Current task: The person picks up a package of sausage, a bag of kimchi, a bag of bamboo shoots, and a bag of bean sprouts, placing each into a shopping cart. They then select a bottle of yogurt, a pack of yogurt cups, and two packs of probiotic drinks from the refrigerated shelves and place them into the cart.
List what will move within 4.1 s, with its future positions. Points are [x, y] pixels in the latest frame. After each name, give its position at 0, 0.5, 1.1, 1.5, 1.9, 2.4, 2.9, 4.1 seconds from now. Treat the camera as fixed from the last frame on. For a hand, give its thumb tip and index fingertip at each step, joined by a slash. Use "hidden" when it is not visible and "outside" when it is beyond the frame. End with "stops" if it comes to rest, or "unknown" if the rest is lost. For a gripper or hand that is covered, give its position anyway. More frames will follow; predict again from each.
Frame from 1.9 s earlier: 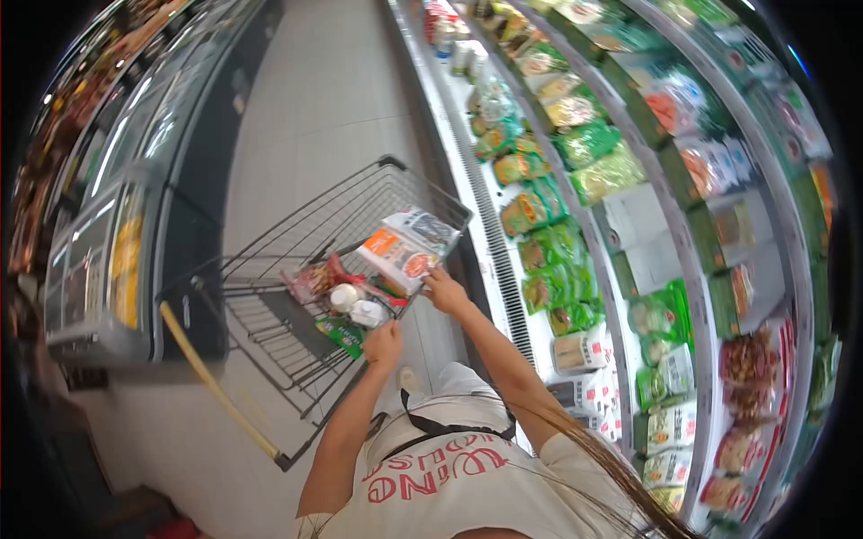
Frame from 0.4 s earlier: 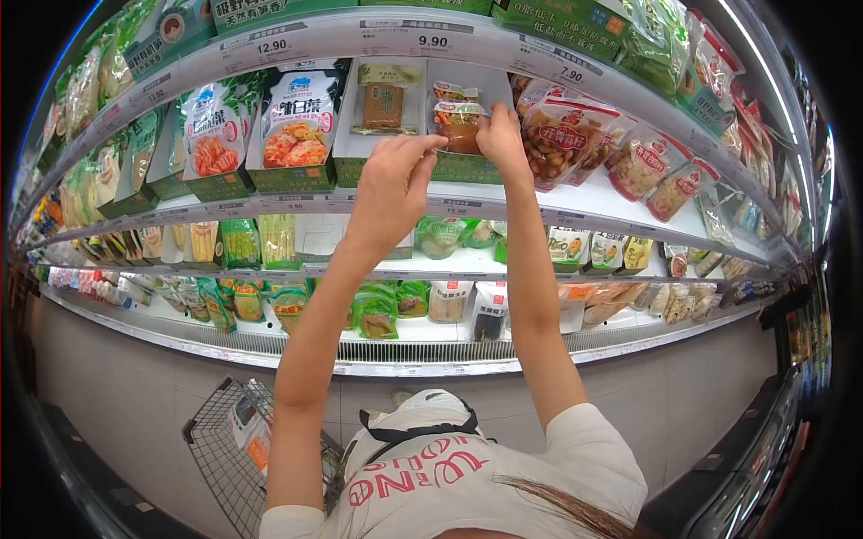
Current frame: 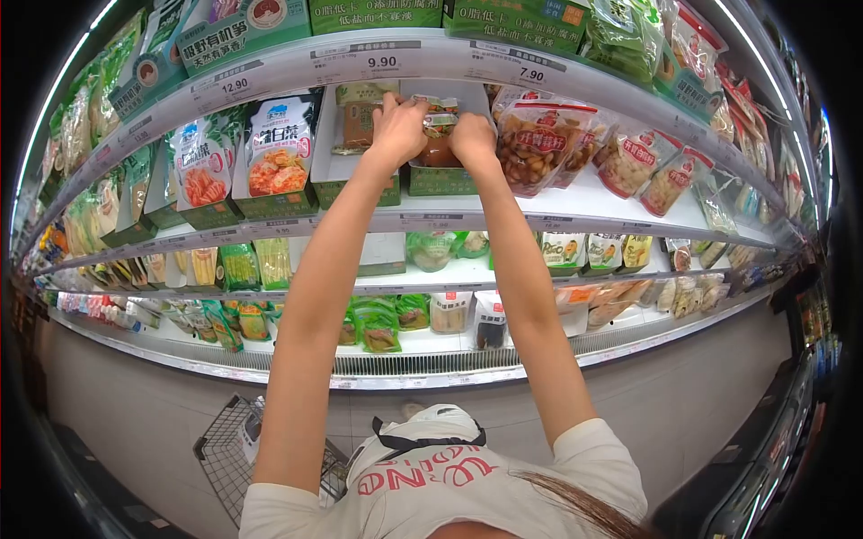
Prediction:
wire shopping cart with yellow handle: [249, 461] [249, 461] [249, 461] [249, 461] [249, 461] [249, 461] [249, 461] outside
clear package of brown sausage: [437, 135] [436, 131] [280, 338] [248, 422] [247, 496] [268, 526] [276, 509] [265, 515]
left hand: [416, 127]/[427, 105] [421, 147]/[387, 94] [295, 356]/[293, 333] [265, 429]/[269, 410] [266, 492]/[267, 491] [278, 519]/[287, 536] [290, 503]/[291, 514] outside
right hand: [454, 127]/[464, 125] [470, 118]/[474, 115] [315, 280]/[309, 272] [266, 370]/[265, 372] [260, 462]/[263, 463] [296, 505]/[295, 503] [309, 502]/[307, 502] [327, 504]/[324, 502]

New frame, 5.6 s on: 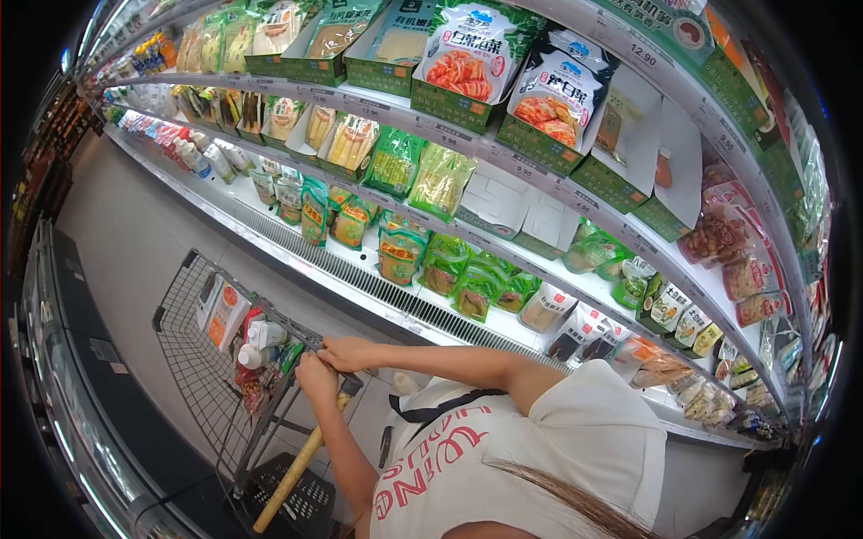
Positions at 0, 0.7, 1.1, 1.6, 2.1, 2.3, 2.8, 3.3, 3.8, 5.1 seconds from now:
black and white kimchi bag: [553, 101] [553, 101] [561, 104] [557, 103] [566, 102] [570, 101] [609, 113] [480, 169] [415, 220] [352, 247]
left hand: [326, 359]/[324, 360] [510, 173]/[513, 157] [559, 112]/[549, 81] [542, 112]/[537, 82] [539, 106]/[526, 72] [546, 114]/[525, 82] [581, 123]/[570, 93] [442, 173]/[445, 157] [342, 301]/[339, 290] [327, 311]/[303, 276]
right hand: [322, 352]/[332, 351] [613, 113]/[613, 106] [595, 78]/[604, 77] [585, 80]/[601, 78] [605, 87]/[604, 78] [617, 100]/[614, 83] [619, 138]/[628, 120] [543, 161]/[529, 161] [469, 200]/[457, 210] [400, 224]/[385, 236]

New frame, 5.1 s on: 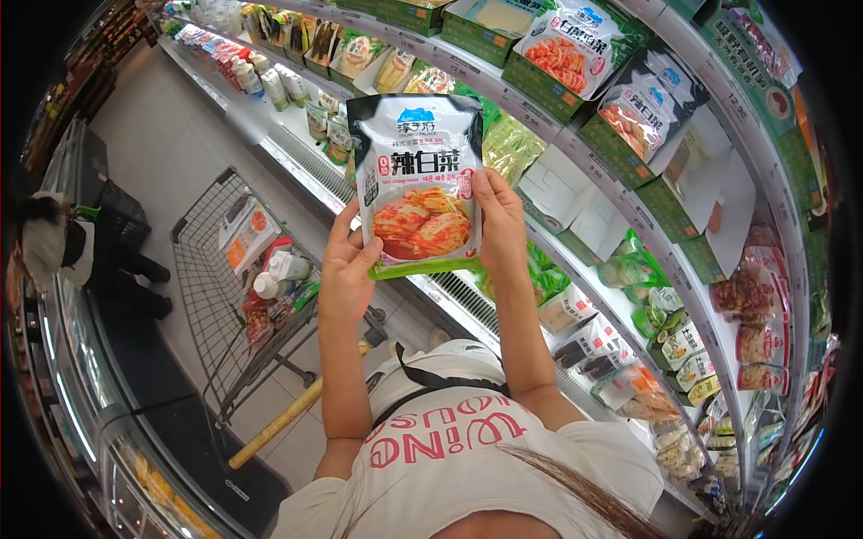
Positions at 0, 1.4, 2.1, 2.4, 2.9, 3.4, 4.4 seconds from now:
black and white kimchi bag: [418, 185] [428, 197] [363, 205] [365, 202] [441, 175] [535, 153] [228, 243]
left hand: [379, 240]/[360, 199] [383, 256]/[363, 210] [332, 275]/[311, 232] [333, 272]/[313, 226] [388, 240]/[373, 192] [479, 200]/[468, 158] [228, 276]/[226, 272]
right hand: [481, 172]/[462, 179] [488, 182]/[469, 188] [426, 178]/[410, 189] [431, 176]/[414, 184] [501, 171]/[483, 175] [584, 166]/[567, 167] [242, 223]/[239, 224]

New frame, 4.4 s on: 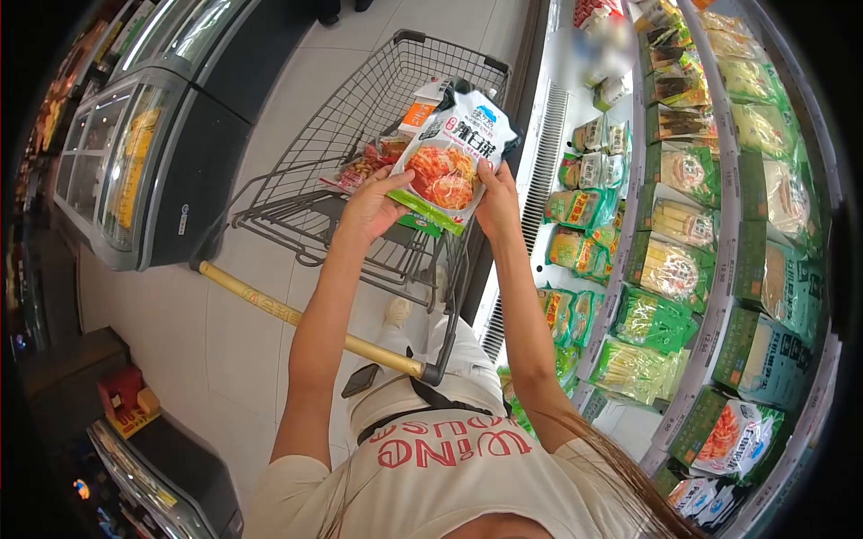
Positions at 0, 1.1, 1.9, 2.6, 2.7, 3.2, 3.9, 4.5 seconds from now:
wire shopping cart with yellow handle: [378, 182] [378, 182] [390, 171] [380, 122] [386, 107] [408, 69] [444, 50] [431, 48]
black and white kimchi bag: [452, 158] [428, 44] stops
left hand: [411, 176]/[411, 161] [383, 182]/[376, 181] [455, 268]/[453, 244] [435, 210]/[436, 204] [435, 195]/[441, 188] [447, 143]/[465, 131] [476, 78]/[465, 80] [663, 131]/[672, 134]
right hand: [483, 159]/[478, 151] [380, 193]/[381, 187] [459, 204]/[466, 202] [443, 157]/[453, 152] [445, 141]/[458, 136] [458, 102]/[473, 101] [571, 153]/[569, 158] [794, 300]/[791, 305]

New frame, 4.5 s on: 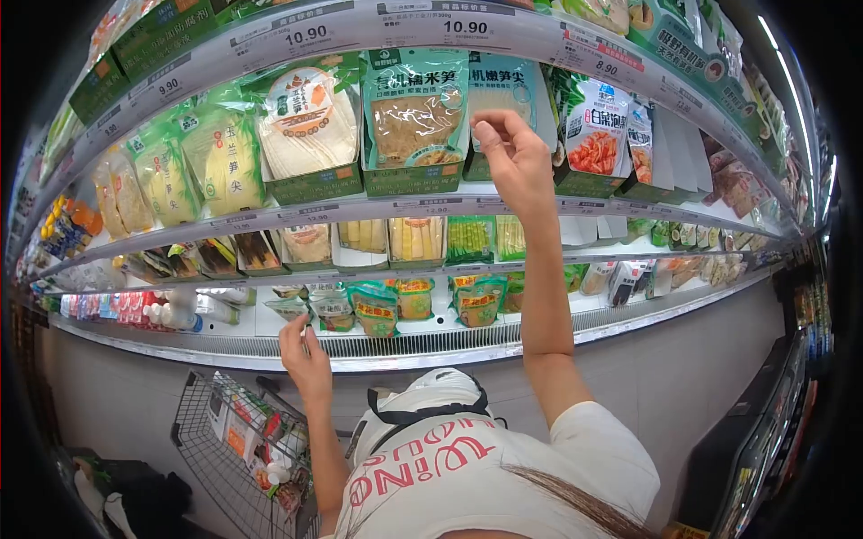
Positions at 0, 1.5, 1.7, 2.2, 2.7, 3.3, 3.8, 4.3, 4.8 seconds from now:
teal bag of brown bamboo shoots: [417, 115] [388, 176] [377, 301] [312, 337] [282, 360] [235, 464] [260, 481] [254, 474] [254, 473]
left hand: [309, 332]/[305, 317] [383, 173]/[351, 136] [372, 235]/[325, 189] [291, 377]/[301, 354] [279, 414]/[274, 395] [238, 486]/[238, 485] [265, 498]/[267, 496] [271, 486]/[270, 489] [245, 460]/[243, 459]
right hand: [481, 127]/[479, 120] [430, 159]/[430, 131] [412, 268]/[399, 223] [302, 287]/[298, 303] [267, 318]/[264, 332] [221, 452]/[221, 453] [251, 473]/[251, 470] [254, 474]/[258, 473] [248, 436]/[249, 437]

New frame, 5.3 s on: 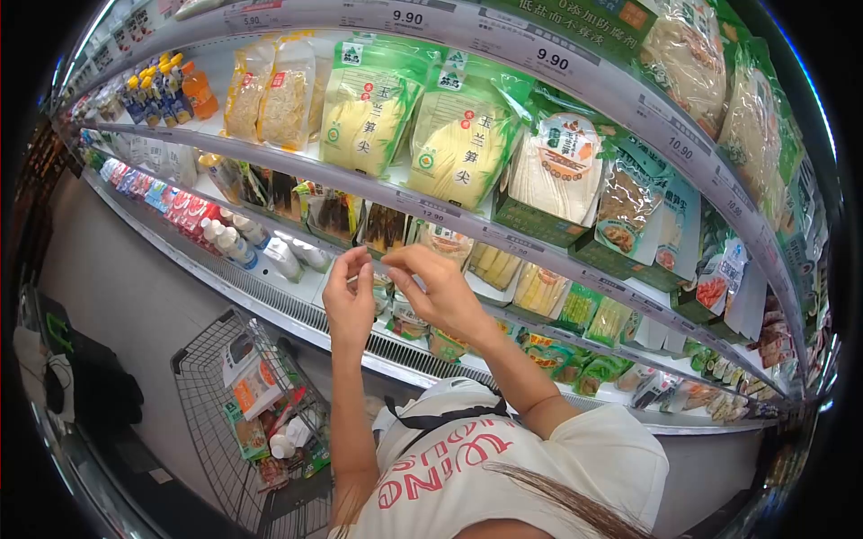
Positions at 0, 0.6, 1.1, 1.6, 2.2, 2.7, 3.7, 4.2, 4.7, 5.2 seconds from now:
green bag of white vegetable strips: [560, 162] [562, 162] [577, 175] [479, 234] [328, 331] [272, 349] [256, 442] stops
left hand: [366, 266]/[362, 251] [551, 120]/[533, 90] [562, 128]/[556, 123] [400, 191]/[389, 172] [328, 390]/[309, 364] [261, 423]/[260, 402] [250, 462]/[254, 471] [247, 457]/[250, 469] [258, 451]/[256, 451] [322, 347]/[319, 338]
right hand: [394, 277]/[391, 265] [589, 191]/[612, 179] [605, 190]/[619, 185] [553, 214]/[548, 222] [343, 286]/[344, 294] [279, 320]/[280, 329] [266, 437]/[267, 437] [260, 447]/[254, 432] [269, 434]/[269, 434] [345, 361]/[343, 353]

